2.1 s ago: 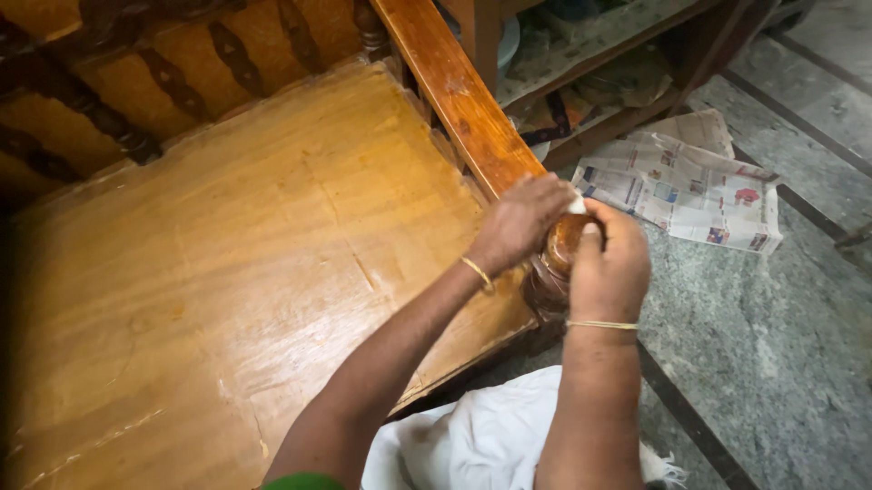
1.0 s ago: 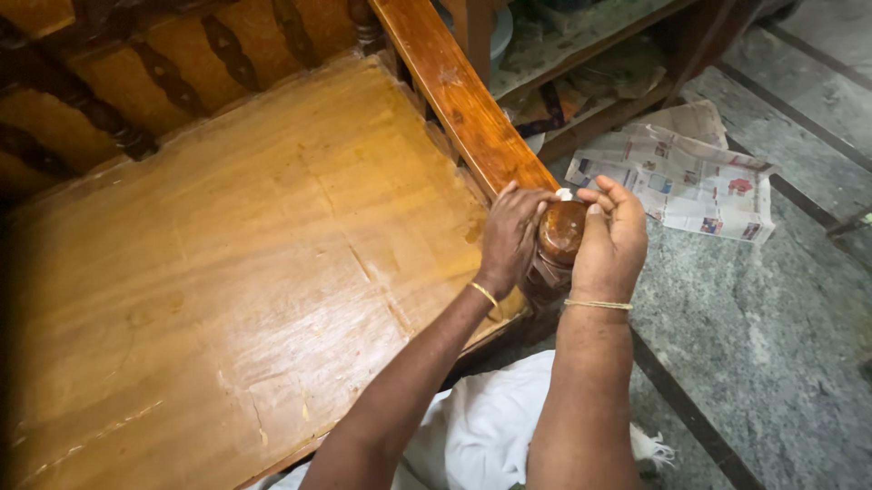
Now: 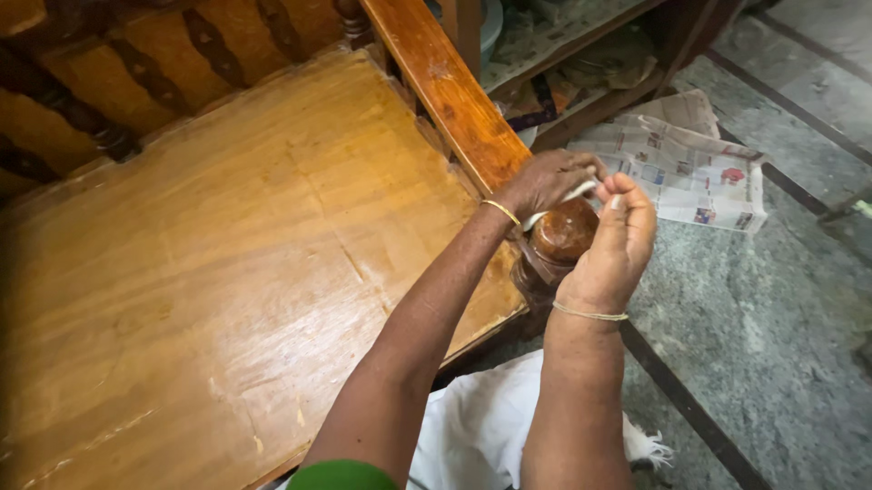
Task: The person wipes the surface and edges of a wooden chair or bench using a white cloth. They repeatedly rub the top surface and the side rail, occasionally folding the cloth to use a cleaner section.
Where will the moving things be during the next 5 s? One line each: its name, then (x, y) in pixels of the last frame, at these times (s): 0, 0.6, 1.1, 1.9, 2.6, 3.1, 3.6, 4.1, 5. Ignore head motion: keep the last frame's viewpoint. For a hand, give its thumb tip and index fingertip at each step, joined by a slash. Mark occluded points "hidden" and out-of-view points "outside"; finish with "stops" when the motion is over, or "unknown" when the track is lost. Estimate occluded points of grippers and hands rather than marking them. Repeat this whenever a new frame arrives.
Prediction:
small white wiping cloth: (570, 196) hidden hidden hidden (536, 219) (571, 225) (537, 229) (592, 255) (597, 233)
left hand: (594, 178)/(597, 175) (544, 125)/(515, 150) (561, 171)/(529, 191) (501, 90)/(477, 121) (509, 150)/(549, 169) (552, 163)/(572, 169) (553, 205)/(562, 178) (558, 195)/(557, 185) (556, 195)/(561, 169)
right hand: (617, 199)/(619, 180) (588, 201)/(597, 176) (577, 209)/(582, 183) (575, 206)/(589, 178) (556, 215)/(575, 184) (591, 226)/(598, 226) (546, 232)/(560, 222) (613, 249)/(617, 235) (610, 255)/(608, 244)

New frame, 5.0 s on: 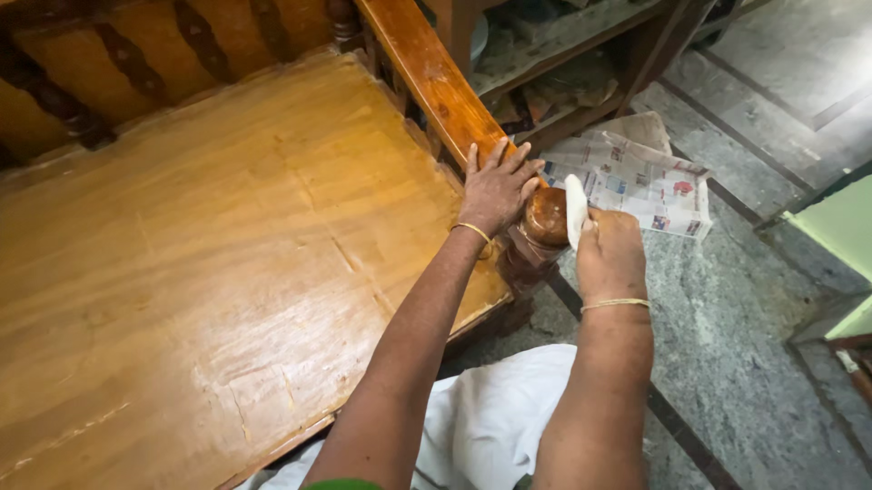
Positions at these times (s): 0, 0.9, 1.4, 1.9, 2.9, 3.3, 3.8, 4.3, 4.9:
small white wiping cloth: (575, 208) (455, 243) (283, 361) (402, 305) (358, 272) (271, 306) (265, 271) (329, 183) (209, 334)
left hand: (536, 183)/(539, 162) (282, 399)/(283, 356) (283, 407)/(267, 359) (273, 410)/(272, 378) (273, 384)/(273, 371) (253, 368)/(251, 357) (217, 387)/(203, 354) (218, 384)/(212, 353) (211, 378)/(202, 369)
right hand: (586, 225)/(584, 218) (458, 273)/(454, 266) (282, 413)/(265, 409) (405, 344)/(398, 331) (348, 307)/(354, 289) (256, 368)/(248, 325) (258, 319)/(244, 278) (295, 223)/(313, 186) (201, 375)/(170, 360)

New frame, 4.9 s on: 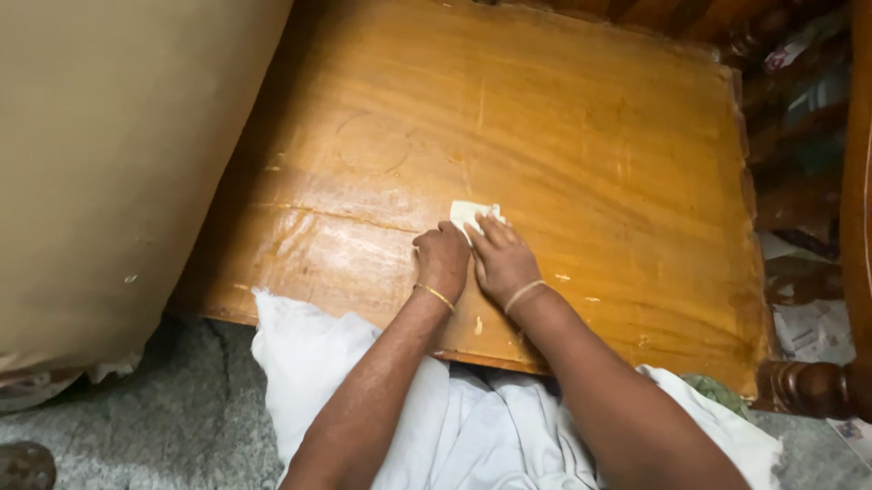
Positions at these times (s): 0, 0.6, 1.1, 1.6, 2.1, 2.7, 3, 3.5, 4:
small white wiping cloth: (471, 216) (461, 346) (512, 299) (529, 283) (500, 286) (493, 303) (574, 254) (536, 298) (536, 298)
large white fringed towel: (470, 433) (470, 433) (470, 433) (470, 433) (470, 433) (470, 433) (470, 433) (470, 433) (473, 489)
left hand: (450, 251)/(445, 237) (444, 255)/(444, 237) (447, 261)/(448, 239) (449, 257)/(453, 243) (446, 258)/(455, 243) (448, 260)/(456, 239) (449, 261)/(457, 238) (459, 279)/(462, 247) (463, 280)/(463, 247)
right hand: (475, 253)/(465, 223) (491, 370)/(474, 363) (532, 325)/(522, 319) (548, 276)/(551, 266) (535, 308)/(519, 301) (529, 343)/(512, 331) (587, 291)/(575, 280) (675, 322)/(673, 303) outside

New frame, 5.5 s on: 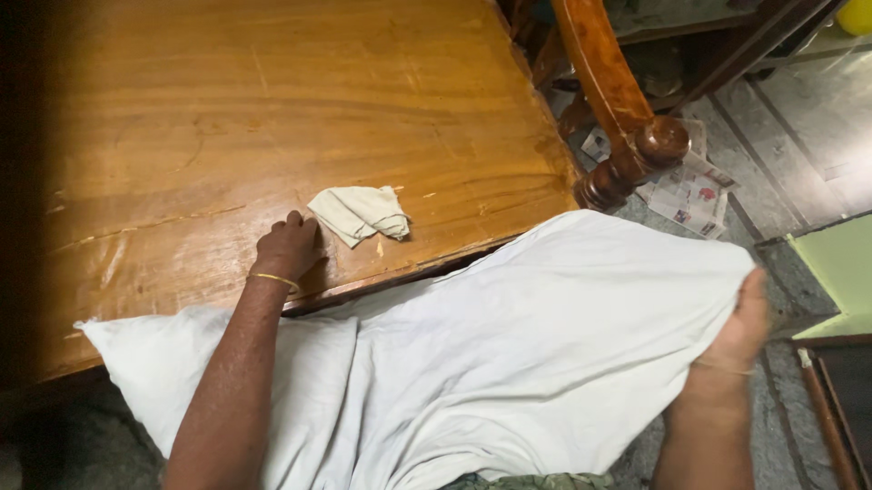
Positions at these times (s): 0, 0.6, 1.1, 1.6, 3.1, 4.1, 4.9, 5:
small white wiping cloth: (361, 214) (361, 214) (361, 214) (361, 214) (366, 223) (362, 215) (348, 223) (324, 269)
large white fringed towel: (436, 374) (412, 375) (388, 385) stops
left hand: (322, 256)/(313, 231) (322, 253)/(314, 236) (322, 249)/(315, 233) (308, 241)/(306, 233) (292, 234)/(274, 221) (346, 222)/(350, 218) (301, 190)/(304, 188) (305, 196)/(307, 194)
right hand: (759, 277)/(711, 256) (606, 279)/(592, 282) (648, 224)/(651, 218) (449, 225)/(442, 211) (381, 184)/(383, 174) (372, 169)/(373, 160) (371, 237)/(360, 236) (351, 275)/(336, 276)

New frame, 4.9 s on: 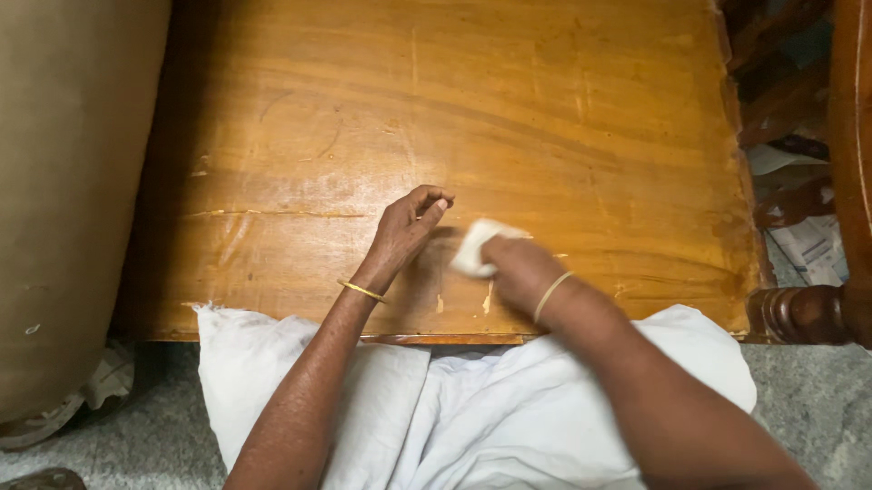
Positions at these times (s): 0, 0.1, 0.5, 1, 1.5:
small white wiping cloth: (478, 246) (438, 292) (515, 208) (497, 286) (471, 264)
left hand: (443, 204)/(447, 198) (445, 210)/(447, 204) (435, 235)/(433, 228) (432, 234)/(424, 228) (430, 237)/(423, 230)
right hand: (498, 274)/(486, 268) (463, 314)/(448, 309) (526, 232)/(520, 225) (521, 297)/(509, 289) (484, 261)/(488, 237)

